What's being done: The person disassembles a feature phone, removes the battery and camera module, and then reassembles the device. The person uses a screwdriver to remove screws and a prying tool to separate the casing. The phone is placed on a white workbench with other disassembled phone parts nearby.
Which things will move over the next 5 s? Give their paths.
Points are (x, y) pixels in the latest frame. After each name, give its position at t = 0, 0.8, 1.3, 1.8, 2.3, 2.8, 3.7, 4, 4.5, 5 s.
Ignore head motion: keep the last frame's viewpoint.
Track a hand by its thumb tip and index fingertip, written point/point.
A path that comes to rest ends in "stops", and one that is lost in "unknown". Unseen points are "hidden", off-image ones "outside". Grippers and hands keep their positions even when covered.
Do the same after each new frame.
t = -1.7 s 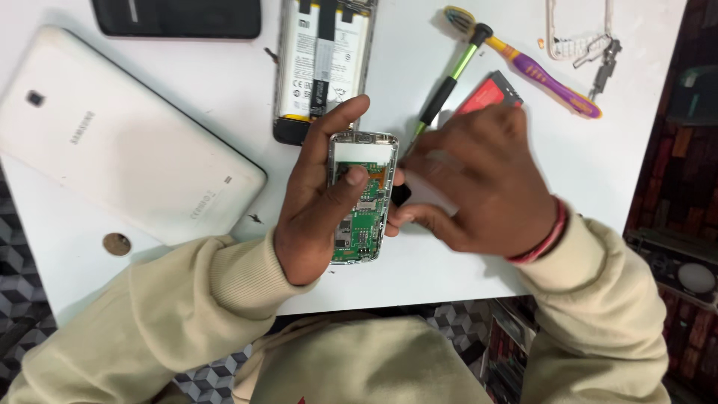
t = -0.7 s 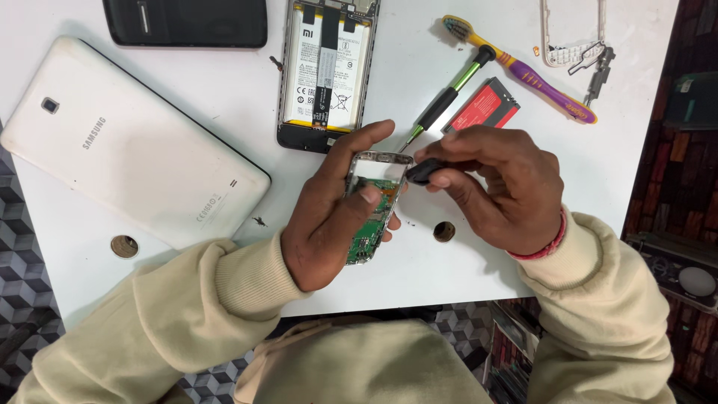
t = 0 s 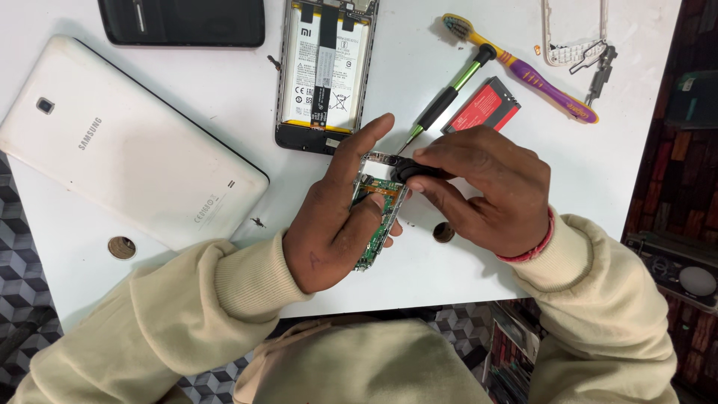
opened feature phone with green circuit board: (377, 212) (380, 216) (378, 216) (376, 216) (375, 216) (376, 216) (386, 223) stops
round black speaker module: (413, 172) (392, 180) (388, 178) (397, 176) (395, 178) (387, 178) hidden hidden hidden (388, 201)
left hand: (366, 203)/(382, 119) (360, 212)/(386, 127) (387, 196)/(395, 135) (396, 202)/(394, 137) (397, 199)/(393, 132) (394, 208)/(385, 121) (384, 211)/(384, 136) (380, 212)/(391, 143) (381, 214)/(389, 159) (387, 224)/(392, 171)
right hand: (413, 183)/(422, 155) (384, 204)/(393, 197) (387, 194)/(404, 181) (427, 179)/(422, 171) (427, 170)/(411, 158) (405, 174)/(405, 157) (401, 176)/(396, 156) (388, 183)/(395, 165) (385, 193)/(393, 174) (403, 188)/(401, 184)

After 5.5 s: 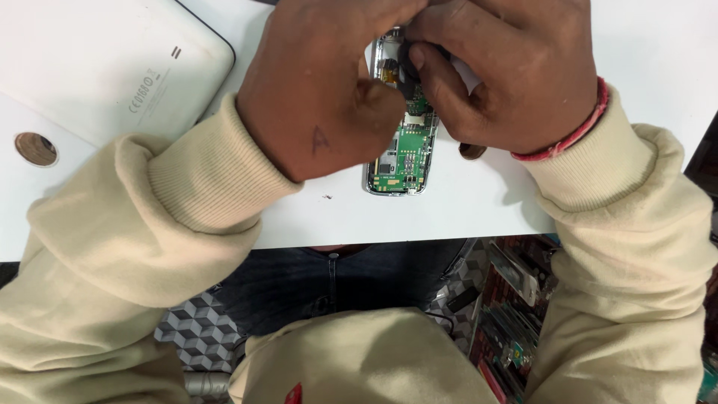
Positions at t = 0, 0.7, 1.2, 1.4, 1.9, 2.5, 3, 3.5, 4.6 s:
left hand: (366, 80)/(433, 7) (359, 58)/(356, 79) (365, 60)/(352, 76) (357, 64)/(367, 60) (356, 54)/(428, 8) (352, 58)/(409, 6) (346, 66)/(405, 10) (346, 66)/(407, 5) (350, 63)/outside

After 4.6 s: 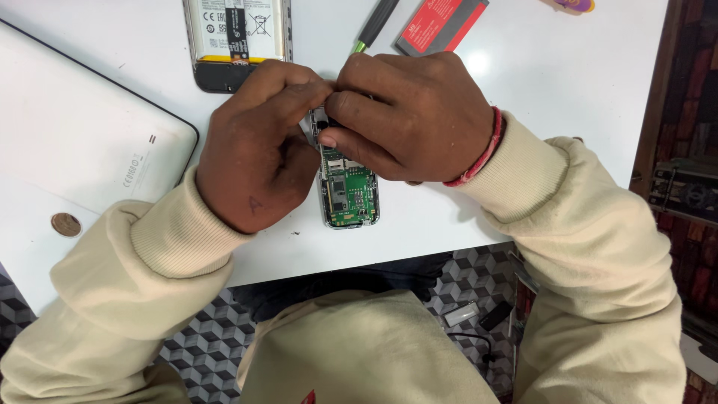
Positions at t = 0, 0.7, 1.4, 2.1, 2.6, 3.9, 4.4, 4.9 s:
green and black screwdriver: (380, 16) (380, 16) (380, 16) (380, 16) (381, 25) (445, 31) (426, 75) (392, 97)
left hand: (293, 134)/(328, 77) (294, 139)/(328, 88) (309, 139)/(324, 85) (311, 152)/(321, 92) (319, 150)/(325, 100) (333, 145)/(325, 100) (330, 140)/(322, 90) (324, 138)/(320, 88)
right hand: (322, 135)/(348, 112) (323, 142)/(349, 116) (349, 137)/(346, 107) (357, 136)/(347, 95) (428, 29)/(395, 14) (470, 59)/(474, 10) (442, 96)/(421, 65) (395, 120)/(392, 93)

